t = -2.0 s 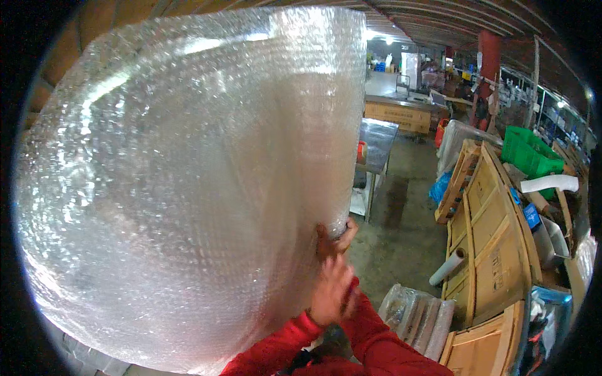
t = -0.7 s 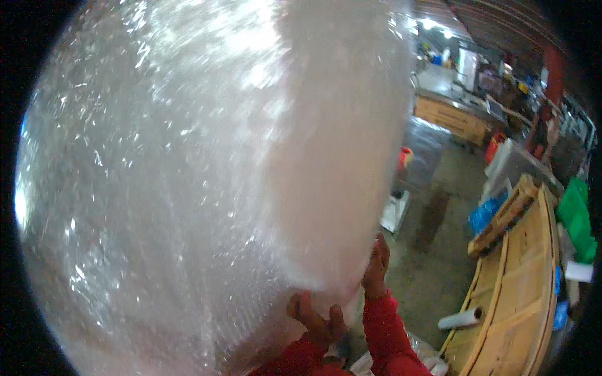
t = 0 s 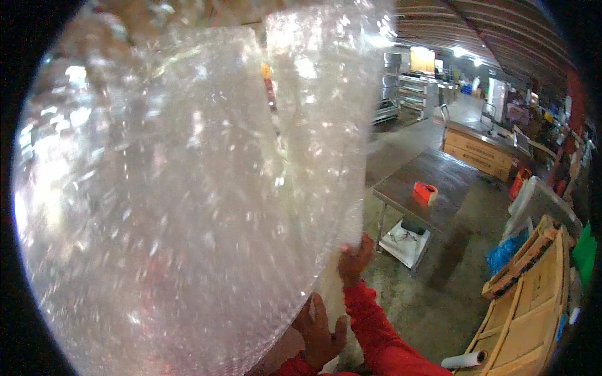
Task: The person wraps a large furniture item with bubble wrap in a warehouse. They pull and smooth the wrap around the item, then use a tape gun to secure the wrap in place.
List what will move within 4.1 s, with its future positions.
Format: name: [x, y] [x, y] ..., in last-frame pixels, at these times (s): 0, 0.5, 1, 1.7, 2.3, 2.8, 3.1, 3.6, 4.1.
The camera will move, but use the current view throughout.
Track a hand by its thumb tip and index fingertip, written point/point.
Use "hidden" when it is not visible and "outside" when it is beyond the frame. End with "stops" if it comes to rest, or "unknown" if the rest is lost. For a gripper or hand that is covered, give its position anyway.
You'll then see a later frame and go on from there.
clear bubble wrap roll: [273, 179] [239, 170] [253, 168] [193, 190] [204, 162] [201, 162] [180, 164] [162, 182] [148, 188]
left hand: [345, 319]/[318, 299] [335, 264]/[310, 254] [315, 265]/[296, 259] [289, 236]/[267, 239] [273, 208]/[255, 208] [260, 206]/[240, 210] [250, 192]/[230, 192] [236, 196]/[220, 197] [221, 203]/[209, 203]
right hand: [340, 246]/[359, 235] [317, 231]/[306, 228] [296, 224]/[305, 207] [270, 224]/[260, 231] [250, 204]/[251, 198] [260, 189]/[253, 199] [218, 190]/[217, 185] [213, 190]/[198, 201] [197, 203]/[188, 203]

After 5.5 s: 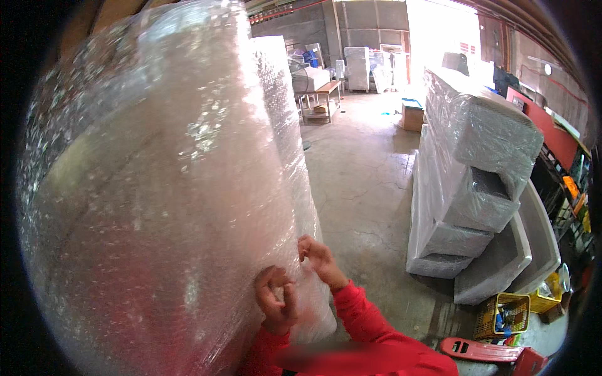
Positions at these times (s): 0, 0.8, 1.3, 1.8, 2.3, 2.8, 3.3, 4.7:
clear bubble wrap roll: [230, 179] [270, 157] [249, 161] [293, 141] [282, 138] [225, 149] [244, 128] [203, 234]
left hand: [289, 286]/[272, 267] [317, 245]/[284, 229] [303, 236]/[280, 218] [317, 216]/[293, 200] [333, 199]/[306, 183] [310, 205]/[288, 194] [311, 188]/[292, 179] [307, 315]/[306, 316]
right hand: [297, 262]/[297, 246] [291, 217]/[313, 204] [311, 224]/[306, 208] [313, 176]/[329, 168] [309, 191]/[320, 179] [339, 193]/[309, 179] [267, 171]/[277, 155] [293, 137]/[298, 126]

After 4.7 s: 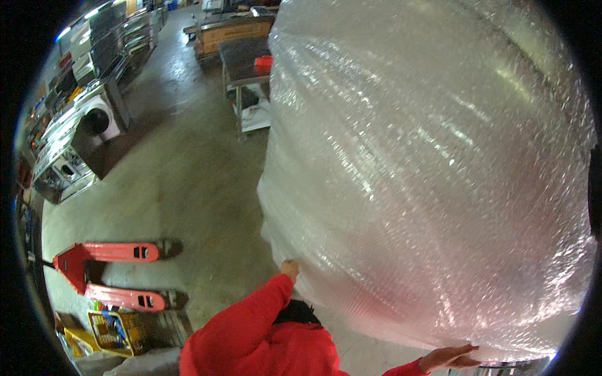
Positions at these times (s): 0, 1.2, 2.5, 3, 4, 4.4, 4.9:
clear bubble wrap roll: [423, 197] [446, 192] [486, 211] [486, 208] [491, 194] [483, 165] [490, 150]
left hand: [294, 257]/[295, 257] [277, 261]/[279, 263] [412, 328]/[412, 302] [453, 294]/[454, 271] [463, 269]/[462, 247] [447, 248]/[458, 234] [464, 251]/[472, 230]

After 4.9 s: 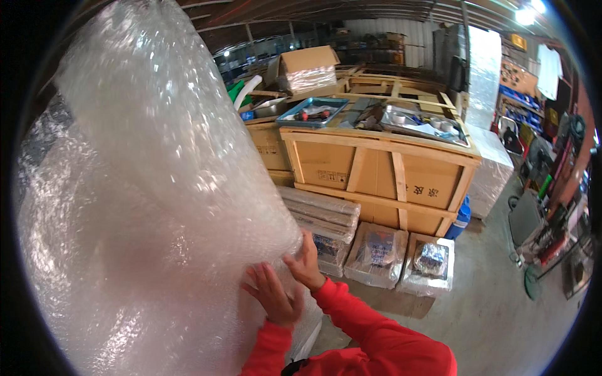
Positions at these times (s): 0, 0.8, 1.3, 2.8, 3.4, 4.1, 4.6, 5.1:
clear bubble wrap roll: [202, 179] [225, 165] [174, 184] [199, 212] [174, 243] [172, 231] [185, 180] [166, 192]
left hand: [302, 293]/[271, 274] [283, 264]/[255, 262] [268, 194]/[235, 202] [315, 326]/[318, 324] [306, 367]/[304, 357] [346, 327]/[349, 325] [258, 204]/[232, 211] [258, 230]/[236, 233]
right hand: [284, 251]/[294, 228] [268, 200]/[279, 186] [251, 177]/[234, 190] [260, 174]/[257, 163] [257, 176]/[256, 165] [251, 171]/[251, 161] [249, 190]/[233, 197] [254, 224]/[244, 227]

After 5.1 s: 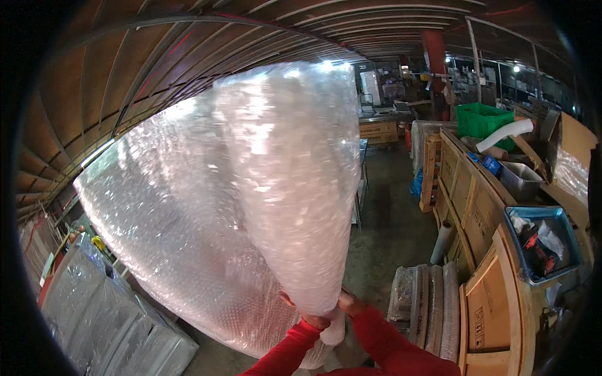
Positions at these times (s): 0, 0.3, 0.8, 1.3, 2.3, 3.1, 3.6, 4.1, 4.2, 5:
clear bubble wrap roll: [292, 193] [305, 186] [288, 199] [287, 191] [251, 194] [288, 214] [370, 176] [349, 164] [373, 167] [383, 139]
left hand: [323, 304]/[310, 282] [328, 269]/[301, 256] [325, 260]/[298, 243] [314, 253]/[294, 241] [297, 244]/[279, 236] [359, 252]/[344, 274] [399, 187]/[389, 197] [371, 183]/[375, 190] [388, 163]/[397, 169] [400, 118]/[402, 106]
right hand: [322, 299]/[315, 289] [337, 224]/[346, 227] [323, 235]/[316, 231] [320, 211]/[332, 205] [332, 229]/[303, 222] [341, 188]/[322, 198] [367, 176]/[356, 172] [346, 164]/[332, 162] [347, 157]/[338, 153] [371, 157]/[371, 161]

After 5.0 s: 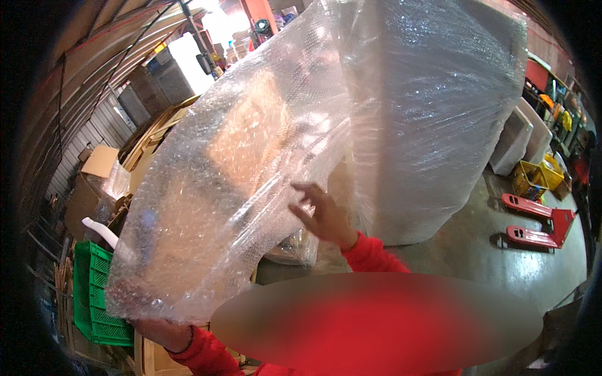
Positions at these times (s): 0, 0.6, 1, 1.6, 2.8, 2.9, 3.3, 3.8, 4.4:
clear bubble wrap roll: [245, 179] [266, 182] [264, 179] [253, 172] [234, 201] [229, 196] [243, 199] [236, 184] [234, 179]
left hand: [155, 290]/[121, 282] [160, 312]/[124, 305] [150, 312]/[134, 304] [133, 314]/[124, 303] [83, 314]/[84, 296] [75, 305]/[78, 289] [80, 273]/[86, 284] [83, 275]/[76, 269] [63, 300]/[55, 285]
right hand: [290, 204]/[293, 185] [282, 165]/[287, 139] [349, 88]/[363, 90] [377, 168]/[373, 165] [286, 252]/[300, 236] [286, 265]/[292, 256] [306, 338]/[302, 329] [394, 261]/[396, 264] [308, 184]/[311, 190]

